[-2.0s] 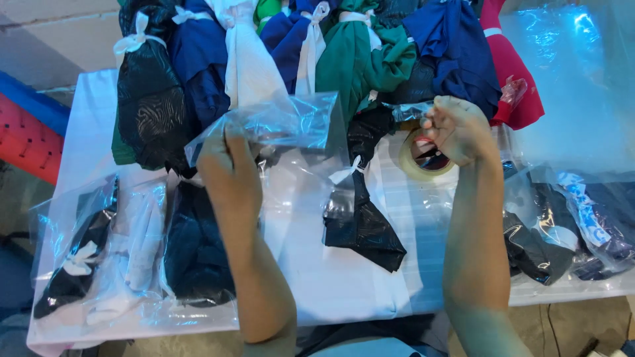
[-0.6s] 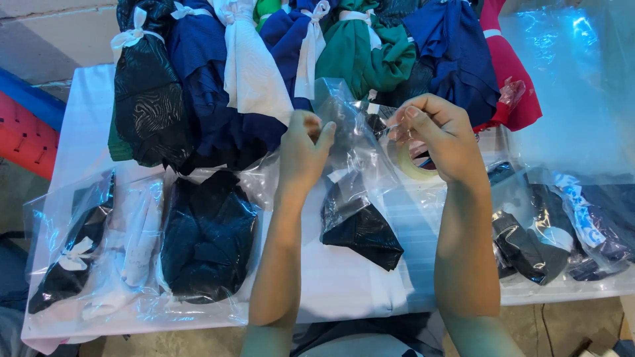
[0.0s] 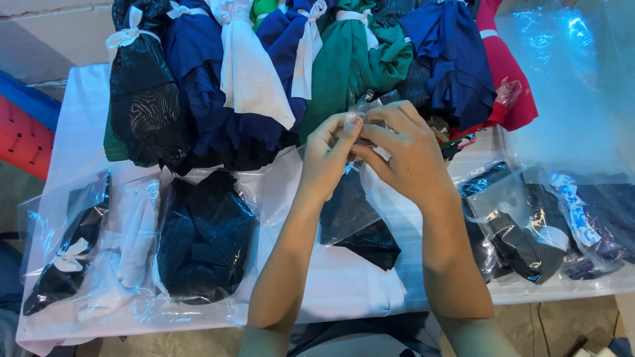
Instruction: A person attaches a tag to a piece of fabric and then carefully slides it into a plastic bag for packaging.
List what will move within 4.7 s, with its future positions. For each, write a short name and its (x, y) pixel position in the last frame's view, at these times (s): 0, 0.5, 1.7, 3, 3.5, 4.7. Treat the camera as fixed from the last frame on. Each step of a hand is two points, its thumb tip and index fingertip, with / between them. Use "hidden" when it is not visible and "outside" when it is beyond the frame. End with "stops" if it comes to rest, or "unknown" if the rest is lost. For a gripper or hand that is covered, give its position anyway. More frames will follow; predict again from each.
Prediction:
clear plastic bag: (332, 188) (333, 183) (345, 168) (359, 169) (356, 167) (382, 96)
small clear plastic strip: (387, 126) (382, 123) (425, 104) (506, 93) hidden hidden
left hand: (357, 118)/(364, 112) (364, 131)/(377, 127) (371, 141)/(373, 127) (399, 155)/(402, 148) (392, 150)/(395, 143) (270, 100)/(225, 88)
right hand: (350, 140)/(355, 133) (368, 128)/(369, 107) (443, 97)/(442, 95) (503, 100)/(531, 110) (503, 90)/(510, 83) (471, 107)/(461, 106)

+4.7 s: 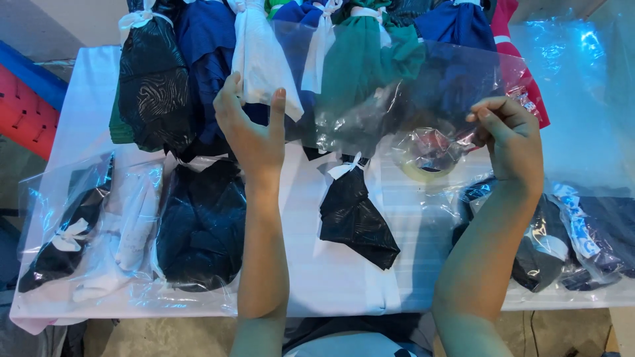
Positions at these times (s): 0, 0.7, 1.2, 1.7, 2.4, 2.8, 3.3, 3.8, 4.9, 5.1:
clear plastic bag: (392, 94) (385, 107) (345, 109) (327, 119) (301, 139) (290, 139) (277, 153) (273, 168) (274, 165) (268, 159)
black fabric bundle with white tie: (355, 203) (355, 203) (355, 203) (355, 203) (355, 203) (355, 203) (355, 203) (368, 208) (448, 173) (447, 172)
left hand: (281, 90)/(236, 76) (279, 100)/(266, 93) (231, 95)/(231, 102) (300, 101)/(294, 110) (376, 135)/(368, 142) (335, 118)/(336, 121) (331, 127)/(344, 124) (337, 125)/(338, 127) (351, 139)/(348, 122) (337, 139)/(330, 94)
right hand: (481, 110)/(472, 109) (470, 115)/(463, 115) (444, 115)/(438, 117) (416, 119)/(415, 121) (396, 134)/(399, 142) (403, 135)/(398, 146) (340, 168)/(360, 170) (356, 175)/(370, 165) (448, 164)/(426, 98) (413, 155)/(404, 115)

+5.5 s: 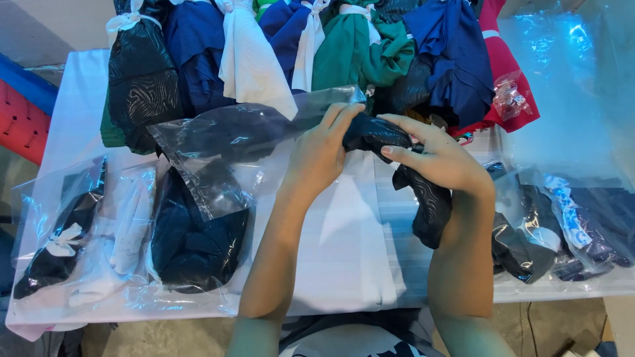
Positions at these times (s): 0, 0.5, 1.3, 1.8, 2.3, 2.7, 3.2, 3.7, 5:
clear plastic bag: (248, 144) (261, 109) (349, 62) (346, 86) (342, 86) (331, 83) (350, 88) (293, 76) (300, 76)
black fabric bundle with white tie: (407, 164) (402, 163) (392, 141) (358, 154) (361, 125) (340, 122) (344, 142) (316, 130) (326, 125)
left hand: (338, 144)/(366, 106) (354, 147)/(389, 113) (307, 100)/(266, 99) (319, 95)/(294, 87) (360, 116)/(337, 96) (343, 107)/(318, 93) (346, 109)/(334, 100) (297, 96)/(280, 91) (299, 99)/(293, 83)
right hand: (377, 150)/(372, 118) (370, 143)/(361, 119) (402, 112)/(382, 108) (358, 159)/(347, 133) (363, 107)/(377, 104) (349, 156)/(360, 106) (363, 122)/(355, 120) (345, 145)/(336, 112) (357, 127)/(353, 119)

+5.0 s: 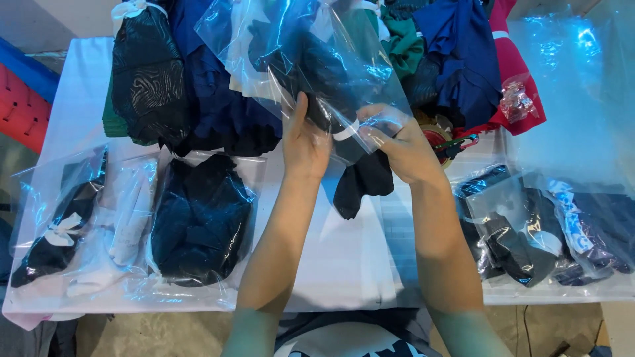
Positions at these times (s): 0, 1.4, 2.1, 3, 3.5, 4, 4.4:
clear plastic bag: (308, 69) (362, 88) (393, 104) (388, 114) (376, 107) (392, 102) (389, 103)
black fabric bundle with white tie: (337, 119) (351, 133) (396, 124) (387, 129) (360, 121) (359, 104) (374, 106)
left hand: (306, 93)/(300, 77) (348, 88)/(320, 72) (390, 123)/(374, 104) (362, 110)/(357, 94) (344, 102)/(326, 89) (371, 119)/(363, 98) (368, 121)/(364, 107)
right hand: (363, 123)/(360, 115) (361, 115)/(362, 108) (400, 84)/(405, 74) (398, 91)/(398, 98) (378, 122)/(382, 90) (377, 116)/(370, 70) (401, 103)/(393, 67)

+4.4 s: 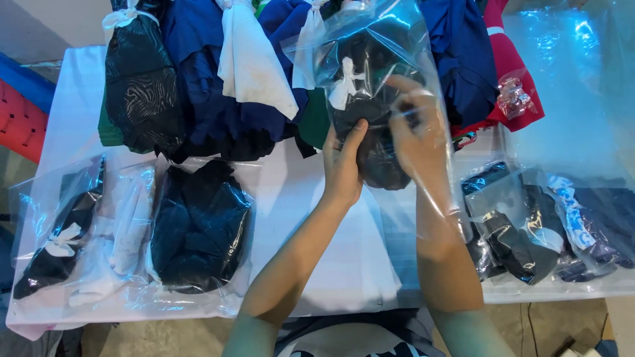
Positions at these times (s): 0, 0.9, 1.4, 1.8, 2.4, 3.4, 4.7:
clear plastic bag: (382, 104) (397, 106) (380, 102) (394, 107) (355, 102) (363, 102) (385, 103)
black fabric bundle with white tie: (367, 107) (389, 120) (368, 114) (389, 122) (350, 119) (345, 102) (333, 80)
left hand: (363, 123)/(358, 108) (385, 137)/(381, 114) (362, 123)/(357, 108) (379, 127)/(374, 110) (311, 97)/(295, 88) (333, 105)/(330, 98) (311, 112)/(337, 90)
right hand: (394, 104)/(384, 68) (406, 96)/(395, 85) (388, 94)/(377, 67) (381, 105)/(365, 81) (348, 139)/(347, 97) (337, 126)/(346, 120) (457, 183)/(434, 183)

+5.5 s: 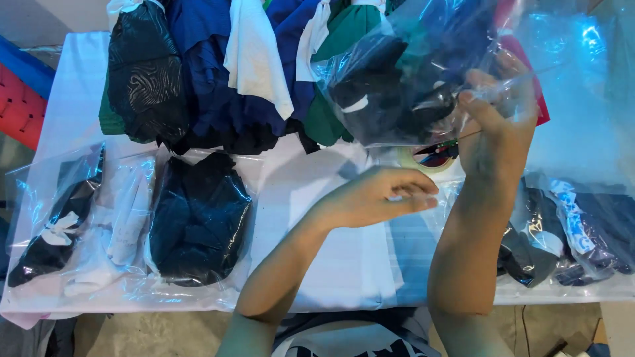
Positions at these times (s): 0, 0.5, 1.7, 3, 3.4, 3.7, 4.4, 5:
clear plastic bag: (422, 74) (408, 98) (383, 71) (355, 133) (352, 157) stops
black fabric bundle with white tie: (392, 89) (402, 146) (383, 94) (360, 178) (352, 182) stops
left hand: (432, 193)/(435, 191) (366, 152)/(352, 100) (368, 116)/(345, 87) (354, 182)/(332, 148) (346, 171)/(335, 148) (348, 171)/(334, 146) (331, 154)/(330, 144) (312, 144)/(302, 132)
right hand: (461, 97)/(498, 56) (466, 107)/(462, 98) (406, 95)/(415, 67) (373, 178)/(392, 146) (351, 168)/(358, 145) (353, 168)/(358, 144) (367, 155)/(366, 141) (389, 143)/(401, 128)

